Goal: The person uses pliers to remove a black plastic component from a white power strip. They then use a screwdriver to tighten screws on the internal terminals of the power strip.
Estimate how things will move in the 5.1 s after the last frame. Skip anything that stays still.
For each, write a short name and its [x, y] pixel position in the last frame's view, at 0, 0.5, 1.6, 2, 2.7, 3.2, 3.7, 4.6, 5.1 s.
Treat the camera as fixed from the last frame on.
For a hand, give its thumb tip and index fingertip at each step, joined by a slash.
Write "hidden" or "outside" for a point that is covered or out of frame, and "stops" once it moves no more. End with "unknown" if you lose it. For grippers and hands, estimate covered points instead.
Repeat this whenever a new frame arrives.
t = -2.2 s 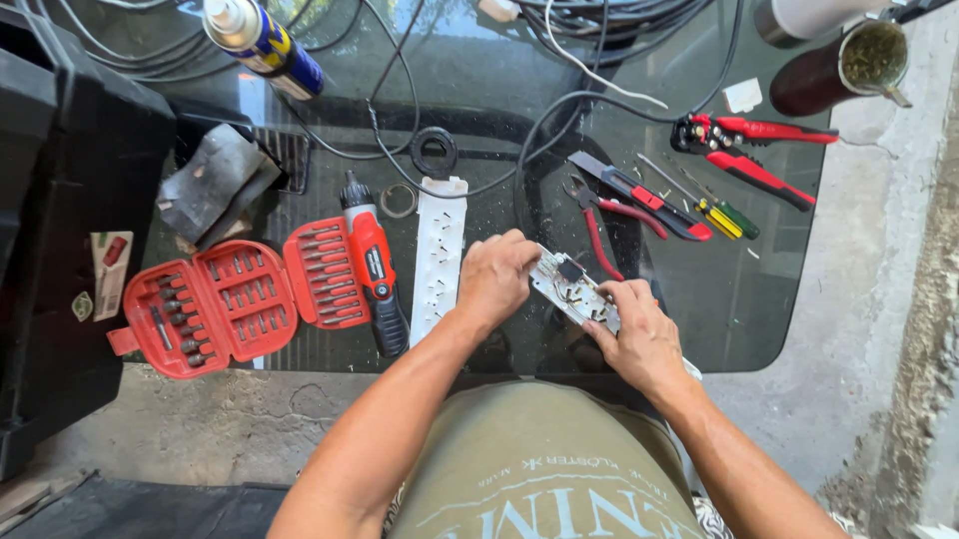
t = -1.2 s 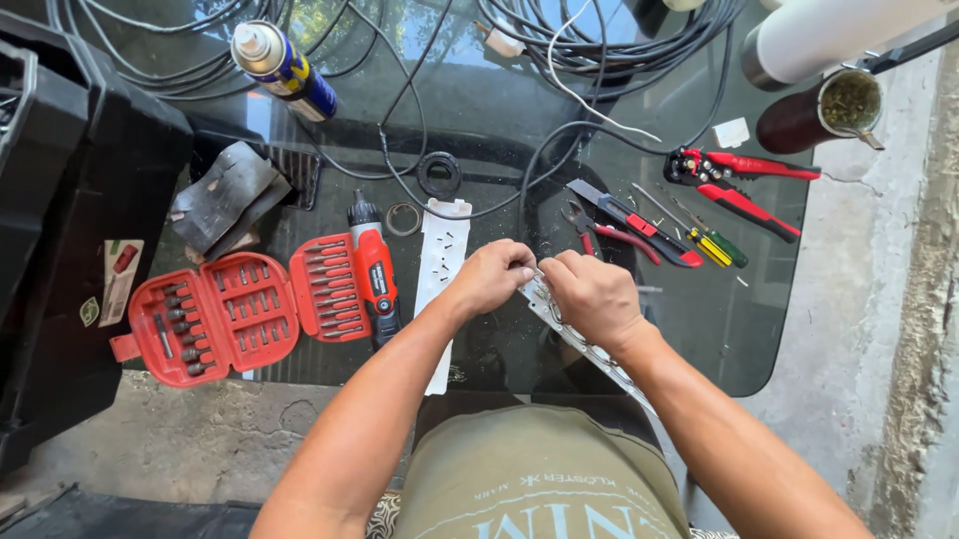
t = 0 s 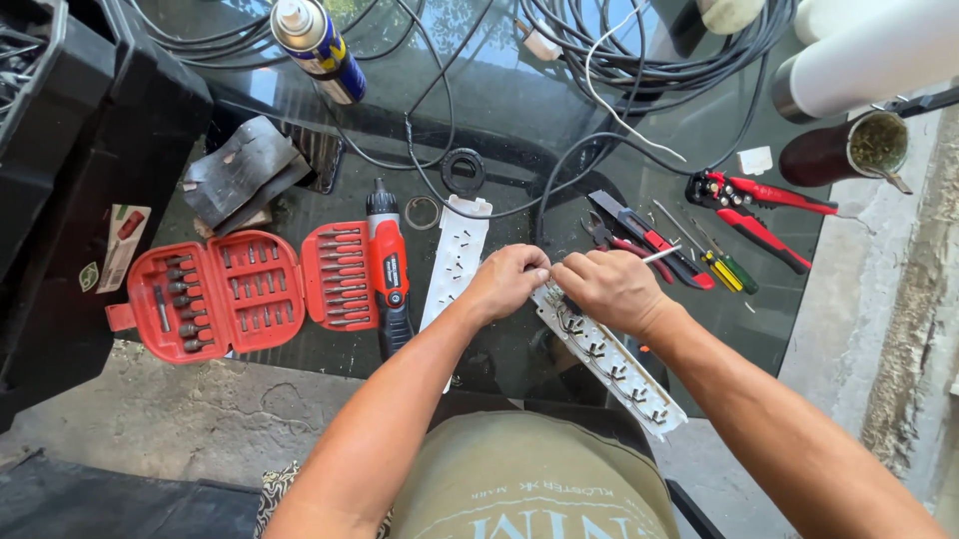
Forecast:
left hand: [548, 274]/[550, 276] [550, 276]/[553, 276] [553, 280]/[553, 280] [555, 280]/[555, 283] [554, 279]/[555, 283] [552, 285]/[556, 285] [537, 291]/[533, 304] stops
right hand: [564, 274]/[570, 278] [561, 268]/[562, 292] [586, 274]/[575, 262] [564, 286]/[578, 288] [562, 289]/[579, 288] [560, 291]/[568, 309] [589, 386]/[596, 337] stops

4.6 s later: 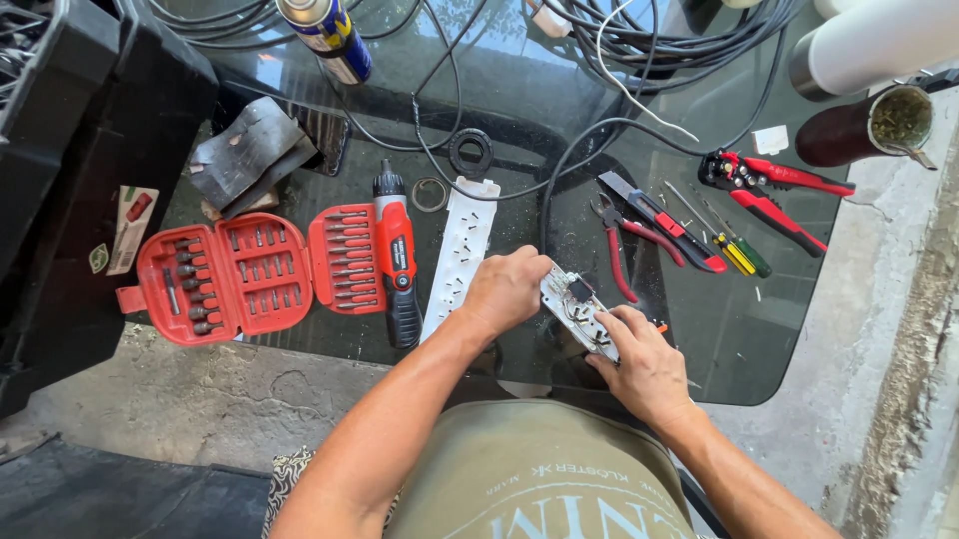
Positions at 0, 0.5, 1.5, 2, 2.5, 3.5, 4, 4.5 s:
thin white cable tie: hidden hidden hidden [581, 293] [658, 258] [659, 254] hidden hidden
left hand: [532, 274]/[538, 279] [536, 275]/[539, 284] [539, 271]/[543, 283] [544, 266]/[550, 268] [549, 262]/[553, 261] [548, 258]/[554, 260] [535, 261]/[534, 275] [523, 269]/[530, 279]
right hand: [594, 362]/[598, 314] [595, 360]/[598, 315] [593, 362]/[598, 316] [599, 346]/[602, 314] [565, 267]/[576, 276] [561, 268]/[578, 272] [591, 373]/[602, 300] [599, 366]/[604, 300]

